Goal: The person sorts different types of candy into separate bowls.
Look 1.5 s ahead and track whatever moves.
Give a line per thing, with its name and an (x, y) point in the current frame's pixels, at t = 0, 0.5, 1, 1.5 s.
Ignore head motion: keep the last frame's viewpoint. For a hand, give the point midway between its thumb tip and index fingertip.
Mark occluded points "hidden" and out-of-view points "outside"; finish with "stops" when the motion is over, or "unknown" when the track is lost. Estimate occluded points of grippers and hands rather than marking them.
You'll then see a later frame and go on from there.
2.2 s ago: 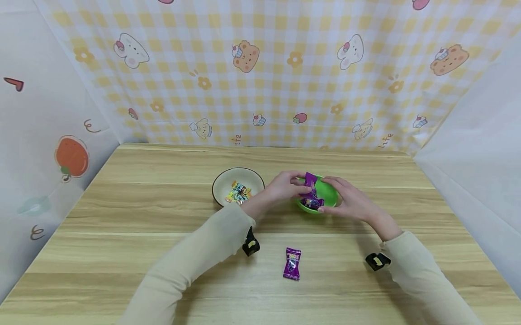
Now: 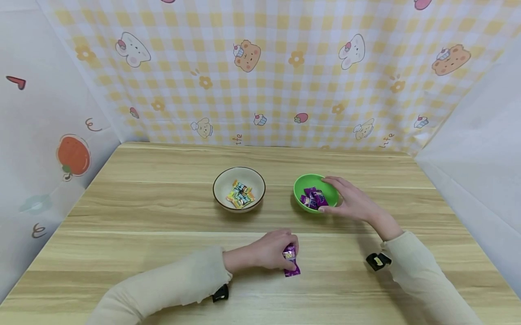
purple wrapped candy: (291, 260) (288, 254) (284, 219) (294, 198)
left hand: (292, 265) (291, 257) (287, 221) (296, 199)

